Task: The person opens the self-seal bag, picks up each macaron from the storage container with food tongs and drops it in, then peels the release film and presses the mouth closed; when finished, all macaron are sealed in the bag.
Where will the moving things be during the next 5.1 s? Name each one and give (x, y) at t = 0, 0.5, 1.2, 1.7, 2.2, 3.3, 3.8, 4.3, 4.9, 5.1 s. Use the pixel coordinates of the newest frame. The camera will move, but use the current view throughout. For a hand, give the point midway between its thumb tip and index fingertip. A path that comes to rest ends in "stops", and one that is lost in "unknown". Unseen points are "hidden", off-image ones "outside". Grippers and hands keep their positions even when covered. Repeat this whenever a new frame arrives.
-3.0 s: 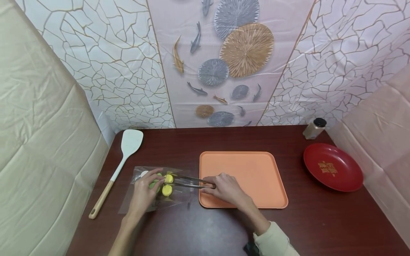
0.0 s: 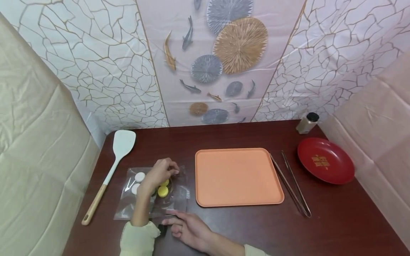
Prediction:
clear self-seal plastic bag: (154, 193) (160, 191) (169, 190) (171, 184) (169, 177) (169, 177) (169, 178) (169, 181) stops
left hand: (183, 170) (172, 169) (162, 163) (154, 157) (149, 157) (154, 162) stops
right hand: (174, 211) (182, 203) (202, 179) (201, 171) (199, 165) (164, 166) (154, 159) stops

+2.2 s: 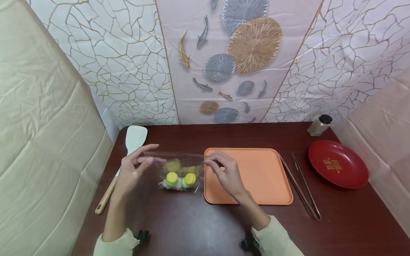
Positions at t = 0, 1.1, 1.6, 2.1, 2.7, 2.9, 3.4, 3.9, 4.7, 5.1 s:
yellow macaron: (172, 178) (180, 180) stops
left hand: (161, 152) (166, 157) (166, 157) (163, 158) (165, 160) (165, 159) (164, 159) (164, 160) (167, 157) (167, 158)
right hand: (209, 162) (176, 160) (166, 154) (167, 155) (166, 158) (165, 157) (164, 161) (163, 158) (172, 152) (184, 147)

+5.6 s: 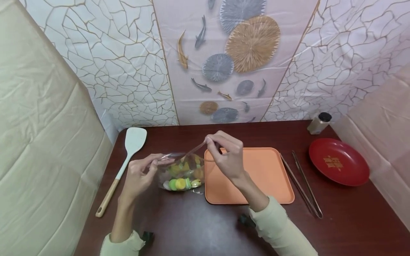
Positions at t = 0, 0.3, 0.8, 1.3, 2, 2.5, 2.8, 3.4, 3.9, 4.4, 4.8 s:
thin release film strip: (194, 149) (208, 149) (236, 147) (240, 151) (307, 207) (302, 190) (300, 186) stops
right hand: (211, 140) (230, 138) (265, 135) (282, 135) (305, 171) (296, 161) (297, 152) (208, 154) (208, 154) (209, 160) (211, 160)

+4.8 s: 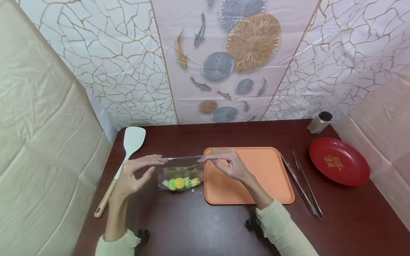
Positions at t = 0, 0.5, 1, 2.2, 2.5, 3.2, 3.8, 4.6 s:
clear self-seal plastic bag: (181, 174) (180, 174) (180, 177) (180, 179) (181, 188) (178, 185) (179, 181) (182, 180)
yellow macaron: (179, 183) (179, 183) (179, 184) (179, 185) (179, 198) (176, 195) (182, 185) (182, 185)
left hand: (165, 165) (165, 161) (165, 160) (164, 166) (162, 174) (161, 162) (173, 162) (183, 165)
right hand: (210, 160) (208, 161) (179, 166) (211, 169) (216, 178) (205, 162) (205, 156) (250, 162)

